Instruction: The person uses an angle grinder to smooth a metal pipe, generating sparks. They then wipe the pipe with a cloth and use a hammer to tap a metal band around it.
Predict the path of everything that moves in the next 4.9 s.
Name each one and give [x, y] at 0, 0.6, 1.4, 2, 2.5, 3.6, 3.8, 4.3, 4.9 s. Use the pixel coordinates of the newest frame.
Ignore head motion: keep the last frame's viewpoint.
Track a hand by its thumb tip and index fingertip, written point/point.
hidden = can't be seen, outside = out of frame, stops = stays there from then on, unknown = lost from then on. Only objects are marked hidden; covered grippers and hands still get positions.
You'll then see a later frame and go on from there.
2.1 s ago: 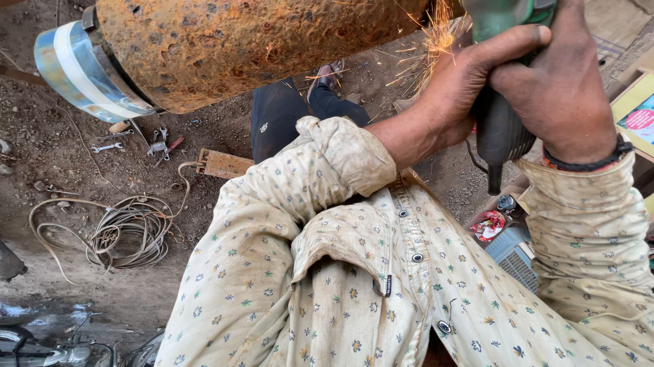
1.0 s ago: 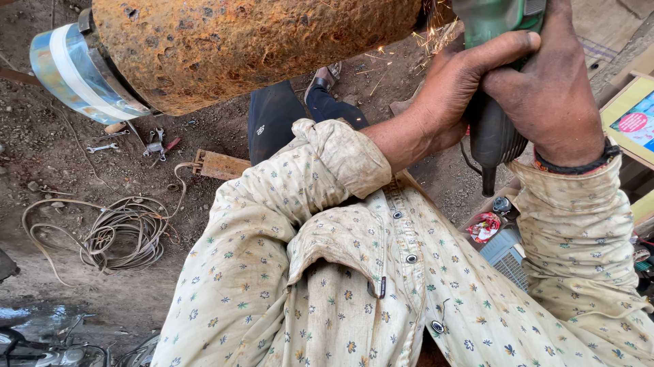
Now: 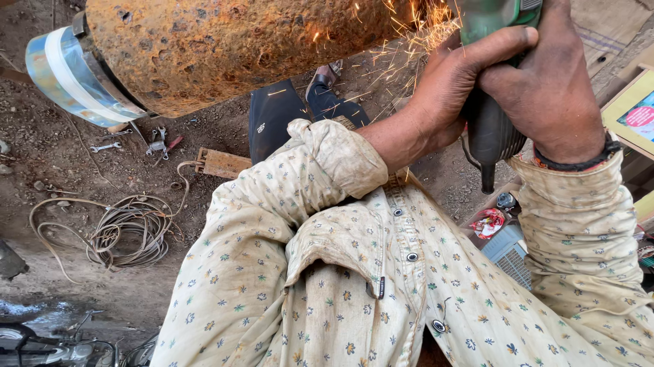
left hand: [520, 38]/[527, 28] [518, 43]/[524, 42] [514, 46]/[526, 45] [527, 37]/[532, 25] [530, 29]/[539, 28] [528, 34]/[538, 39] [530, 31]/[540, 29] [533, 32]/[543, 30] [531, 32]/[546, 31]
right hand: [494, 66]/[526, 2] [491, 69]/[520, 6] [491, 72]/[520, 13] [498, 63]/[527, 18] [499, 59]/[531, 11] [497, 60]/[530, 4] [501, 62]/[537, 4] stops

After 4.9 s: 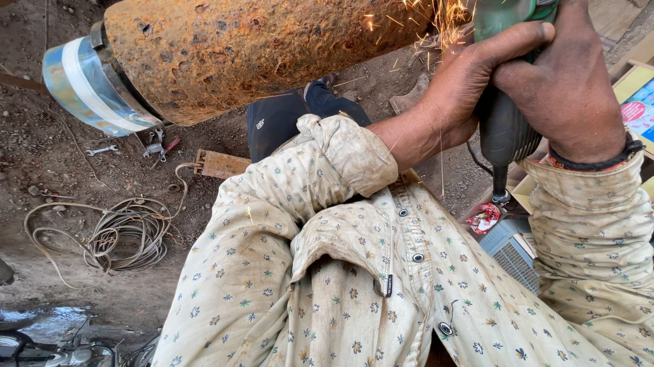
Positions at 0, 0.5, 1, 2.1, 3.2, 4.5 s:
left hand: [533, 37]/[546, 35] [527, 38]/[547, 39] [527, 34]/[535, 31] [524, 38]/[530, 32] [519, 41]/[528, 45] [534, 36]/[543, 36]
right hand: [504, 62]/[540, 8] [497, 63]/[533, 12] [500, 63]/[533, 2] [497, 65]/outside [495, 68]/[523, 14] [500, 62]/[531, 16]

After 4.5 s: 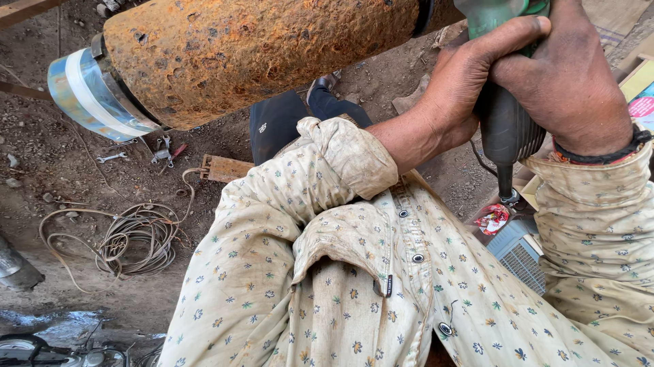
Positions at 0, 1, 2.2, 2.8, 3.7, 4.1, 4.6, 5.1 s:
green and black angle grinder: [508, 89] [511, 97] [512, 106] [510, 105] [512, 106] stops
left hand: [530, 33]/[541, 33] [521, 42]/[543, 48] [524, 52]/[539, 57] [519, 53]/[533, 60] [524, 51]/[537, 60] stops
right hand: [497, 60]/[527, 13] [499, 75]/outside [498, 82]/outside [494, 81]/outside [500, 83]/[528, 8] [501, 76]/outside [506, 75]/outside [504, 85]/outside

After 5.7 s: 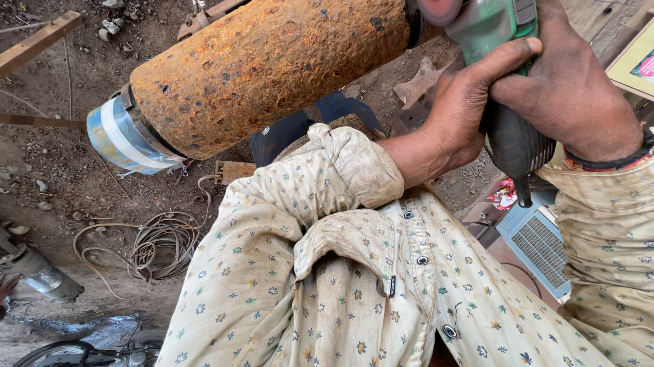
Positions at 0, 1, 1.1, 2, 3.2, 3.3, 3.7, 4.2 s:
left hand: [522, 50]/[534, 55] [512, 49]/[523, 57] [515, 50]/[528, 53] [519, 56]/[531, 57] [509, 46]/[526, 45] [515, 41]/[531, 43] [513, 37]/[529, 38] [517, 32]/[533, 34]
right hand: [497, 83]/outside [489, 80]/[513, 1] [495, 80]/outside [498, 87]/outside [493, 76]/[513, 6] [494, 72]/[509, 3] [497, 72]/outside [496, 67]/outside

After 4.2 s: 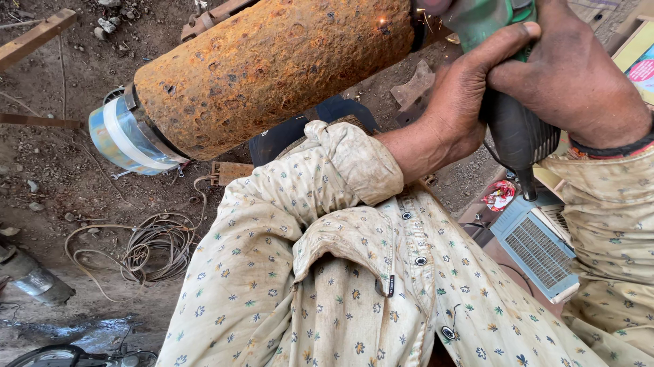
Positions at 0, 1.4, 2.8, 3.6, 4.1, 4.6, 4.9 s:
green and black angle grinder: [513, 92] [514, 93] [512, 105] [509, 112] [505, 115] stops
left hand: [517, 38]/[532, 40] [516, 42]/[532, 41] [519, 55]/[534, 59] [522, 64]/[532, 67] [517, 70]/[525, 71] [507, 73]/[521, 76] [516, 72]/[528, 79]
right hand: [497, 72]/[513, 2] [496, 71]/outside [499, 85]/[527, 1] [496, 90]/[529, 11] [496, 92]/[527, 18] [490, 99]/[517, 26] [494, 97]/[527, 24]

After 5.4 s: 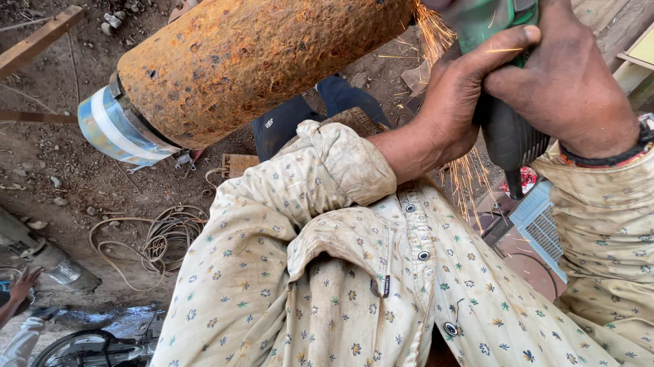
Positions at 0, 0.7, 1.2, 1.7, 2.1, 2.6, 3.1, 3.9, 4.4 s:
left hand: [514, 44]/[534, 43] [536, 42]/[549, 49] [527, 50]/[537, 41] [514, 50]/[530, 53] [514, 51]/[523, 43] [513, 53]/[524, 52] [516, 49]/[517, 41] [509, 46]/[518, 45] [511, 44]/[521, 44]
right hand: [497, 70]/[529, 6] [506, 74]/outside [501, 75]/outside [496, 74]/[525, 16] [494, 73]/[517, 15] [494, 82]/[516, 22] [498, 73]/[521, 17] [493, 76]/[502, 25] [493, 70]/[506, 18]

